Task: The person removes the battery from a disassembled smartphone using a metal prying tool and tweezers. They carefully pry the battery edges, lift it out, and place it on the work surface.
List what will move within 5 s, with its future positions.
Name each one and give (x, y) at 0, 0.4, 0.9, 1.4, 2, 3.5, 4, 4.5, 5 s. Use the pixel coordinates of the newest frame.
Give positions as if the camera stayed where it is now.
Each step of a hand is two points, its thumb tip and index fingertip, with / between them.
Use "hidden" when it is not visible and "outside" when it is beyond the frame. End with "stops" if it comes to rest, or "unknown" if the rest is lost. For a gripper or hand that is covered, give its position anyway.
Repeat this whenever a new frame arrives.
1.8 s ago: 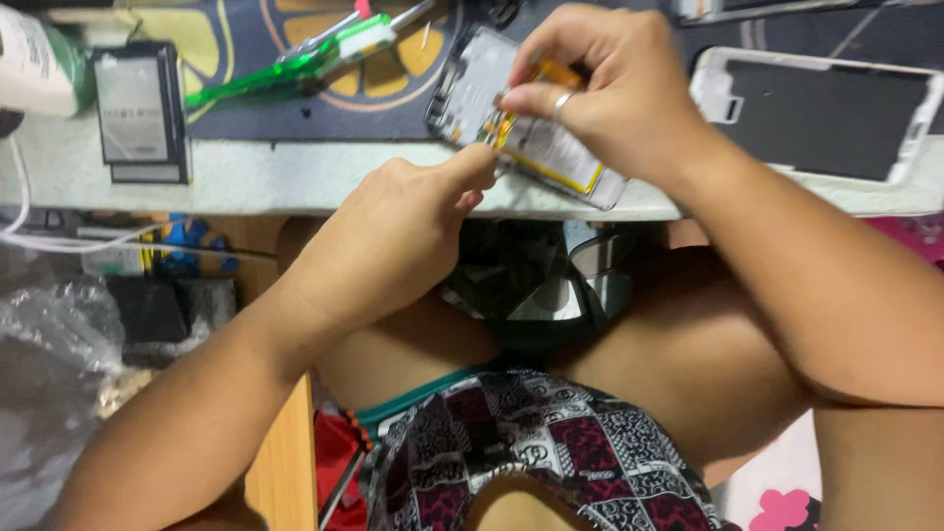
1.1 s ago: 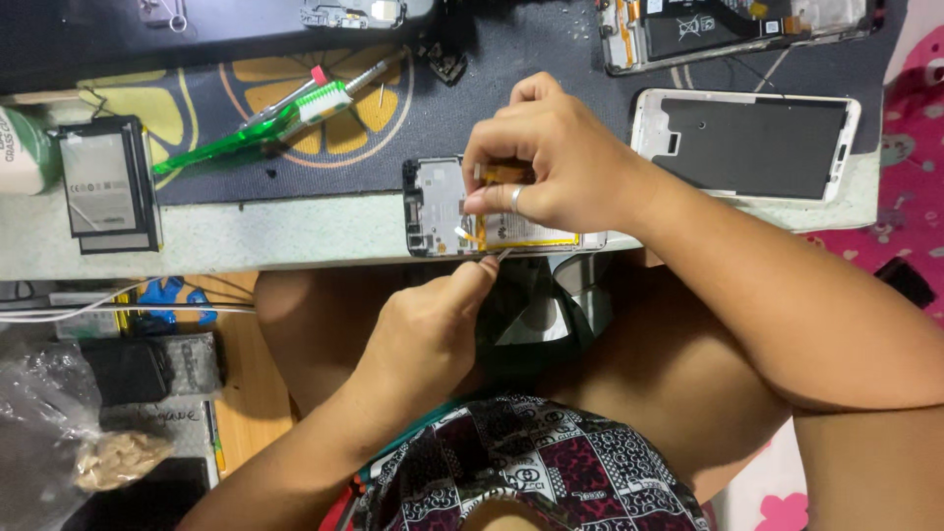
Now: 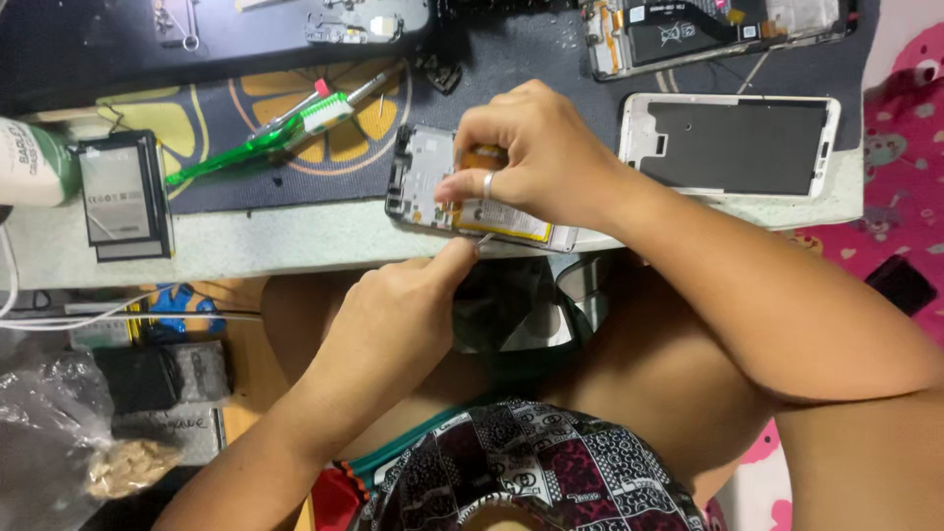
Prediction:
yellow-edged Huawei battery: (506, 211) (507, 217) (510, 221) (491, 188) (496, 190) (494, 237) (561, 199) (544, 120) (514, 94)
opened smartphone chassis with orange flex cables: (484, 189) (487, 196) (483, 197) (467, 160) (485, 172) (488, 217) (444, 199) stops
metal prying tool: (484, 240) (490, 247) (491, 252) (484, 225) (495, 234) (503, 269) (505, 257) (385, 146) (302, 175)
left hand: (439, 283)/(460, 265) (464, 285)/(479, 264) (466, 283)/(488, 248) (450, 273)/(473, 240) (469, 279)/(489, 238) (474, 309)/(500, 275) (474, 299)/(496, 261) (369, 167)/(374, 127) (495, 172)/(466, 105)
right hand: (442, 199)/(476, 168) (442, 215)/(474, 181) (453, 229)/(480, 187) (436, 166)/(469, 153) (460, 172)/(473, 135) (460, 228)/(484, 204) (554, 125)/(560, 166) (565, 42)/(553, 67) outside/(556, 25)

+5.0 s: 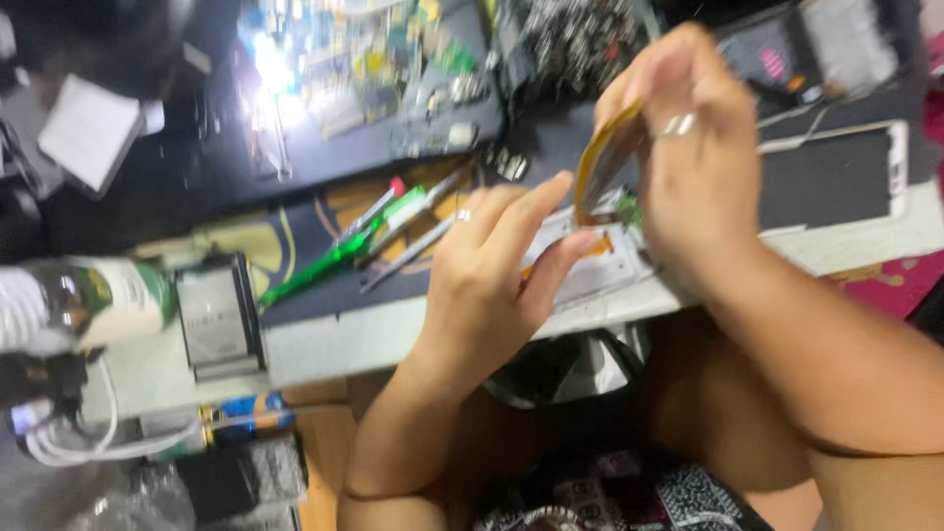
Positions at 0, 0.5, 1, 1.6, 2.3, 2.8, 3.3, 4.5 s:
yellow-edged Huawei battery: (609, 159) (536, 155) (515, 162) (509, 181) (523, 183) (528, 168) (515, 202) (502, 220)
left hand: (591, 229)/(566, 174) (490, 217)/(496, 201) (495, 224)/(492, 200) (487, 235)/(475, 212) (494, 222)/(482, 199) (495, 206)/(477, 185) (499, 263)/(467, 245) (473, 247)/(447, 207)
right hand: (677, 46)/(639, 94) (566, 137)/(572, 99) (575, 138)/(550, 135) (581, 147)/(553, 147) (532, 196)/(524, 162) (545, 151)/(543, 153) (527, 203)/(529, 183) (506, 231)/(480, 209)

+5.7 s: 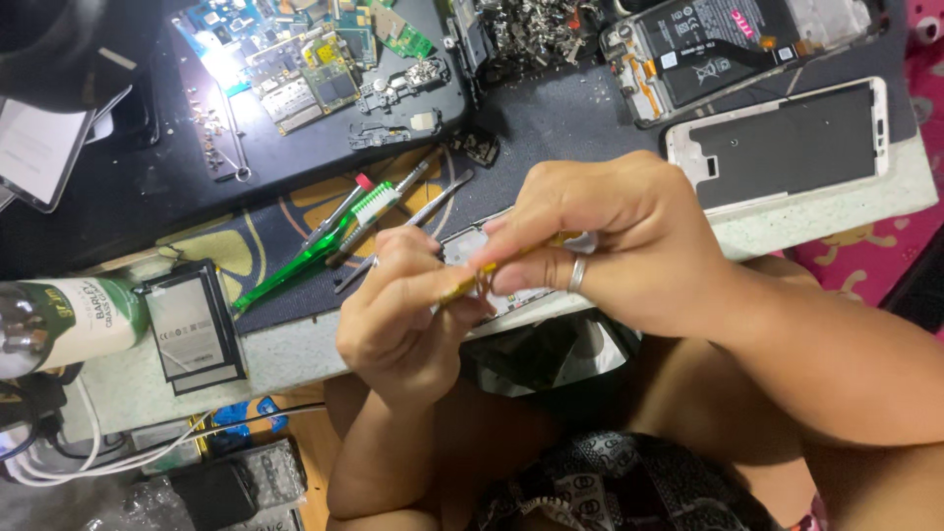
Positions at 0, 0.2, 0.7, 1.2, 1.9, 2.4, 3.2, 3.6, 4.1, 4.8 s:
yellow-edged Huawei battery: (494, 268) (488, 291) (449, 256) (444, 278) (433, 267) (453, 293) (435, 271) (441, 275) (433, 285) (450, 285)
left hand: (486, 292)/(466, 277) (502, 319)/(478, 292) (446, 288)/(416, 266) (438, 297)/(424, 286) (432, 291)/(404, 263) (468, 317)/(434, 303) (466, 279)/(425, 254) (470, 282)/(433, 265) (450, 295)/(427, 276) (455, 297)/(431, 282)
right hand: (502, 285)/(486, 254) (497, 298)/(494, 279) (501, 258)/(487, 226) (490, 297)/(494, 266) (494, 294)/(490, 271) (502, 303)/(504, 285) (499, 273)/(479, 253) (495, 271)/(475, 251) (491, 285)/(466, 255) (505, 281)/(482, 271)

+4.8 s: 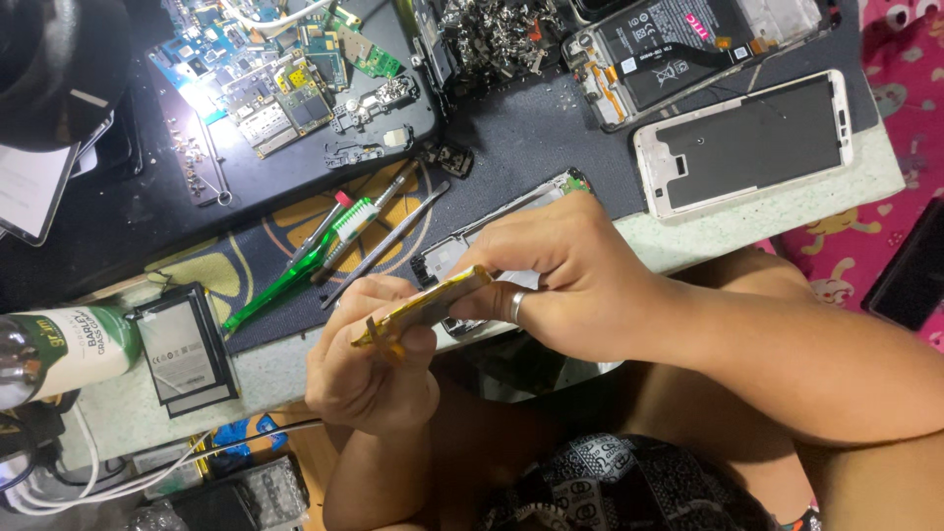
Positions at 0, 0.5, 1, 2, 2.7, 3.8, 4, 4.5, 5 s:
yellow-edged Huawei battery: (423, 308) (424, 315) (412, 273) (419, 268) (442, 260) (410, 268) (421, 258) (417, 254) (400, 266)
left hand: (428, 320)/(404, 307) (429, 320)/(412, 311) (370, 284)/(386, 290) (406, 278)/(411, 271) (409, 274)/(416, 273) (385, 292)/(354, 272) (423, 305)/(365, 255) (396, 269)/(390, 256) (474, 297)/(438, 281)
right hand: (479, 300)/(453, 293) (460, 327)/(450, 304) (454, 247)/(443, 248) (448, 210)/(438, 210) (474, 206)/(462, 228) (451, 291)/(434, 264) (454, 278)/(440, 252) (466, 234)/(450, 237) (438, 263)/(405, 226)

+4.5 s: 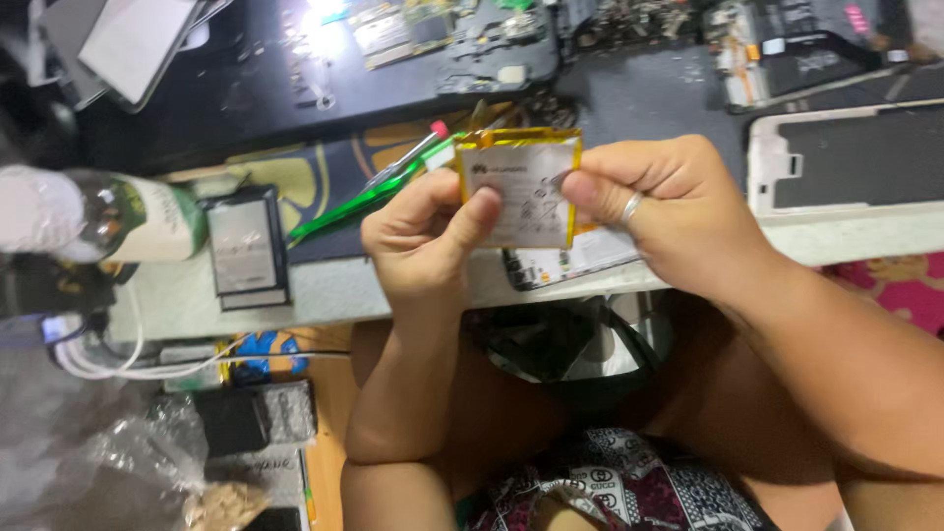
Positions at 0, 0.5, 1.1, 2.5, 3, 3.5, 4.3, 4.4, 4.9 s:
yellow-edged Huawei battery: (519, 189) (528, 183) (554, 170) (498, 264) (203, 262) (213, 244) (231, 258) stops
opened smartphone chassis with orange flex cables: (583, 251) (583, 251) (583, 251) (583, 251) (583, 251) (583, 251) (586, 235) (586, 232) (579, 230)
left hand: (490, 200)/(486, 188) (574, 241)/(558, 210) (494, 200)/(491, 197) (420, 324)/(395, 304) (213, 310)/(220, 321) (265, 303)/(256, 279) (539, 264)/(543, 245) (534, 262)/(547, 244) (532, 250)/(545, 237)
right hand: (570, 182)/(549, 182) (552, 196)/(522, 155) (576, 172)/(559, 159) (519, 295)/(488, 242) (656, 208)/(633, 197) unknown

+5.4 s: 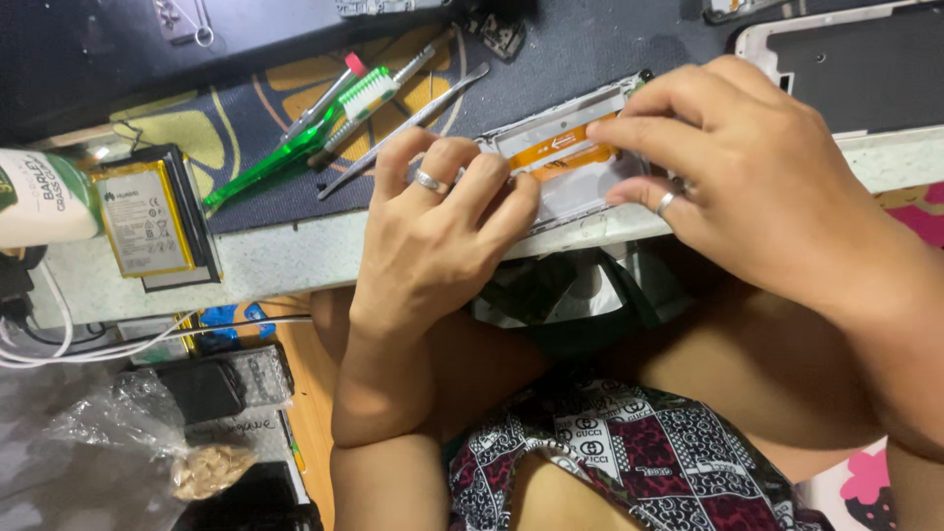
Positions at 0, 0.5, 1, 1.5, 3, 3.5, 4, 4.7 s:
opened smartphone chassis with orange flex cables: (558, 159) (558, 175) (558, 175) (558, 175) (558, 175) (558, 175) (535, 185) (592, 78)
left hand: (513, 207)/(523, 187) (546, 218)/(555, 192) (416, 530)/(381, 469) (462, 234)/(425, 236) (540, 332)/(474, 338) (544, 293)/(485, 277) (529, 287)/(511, 268) (514, 240)/(463, 195)
right hand: (614, 200)/(602, 135) (608, 205)/(598, 136) (499, 448)/(424, 298) (444, 444)/(395, 304) (680, 376)/(712, 359) (689, 156)/(653, 114) (532, 139)/(539, 131) (637, 106)/(688, 23)

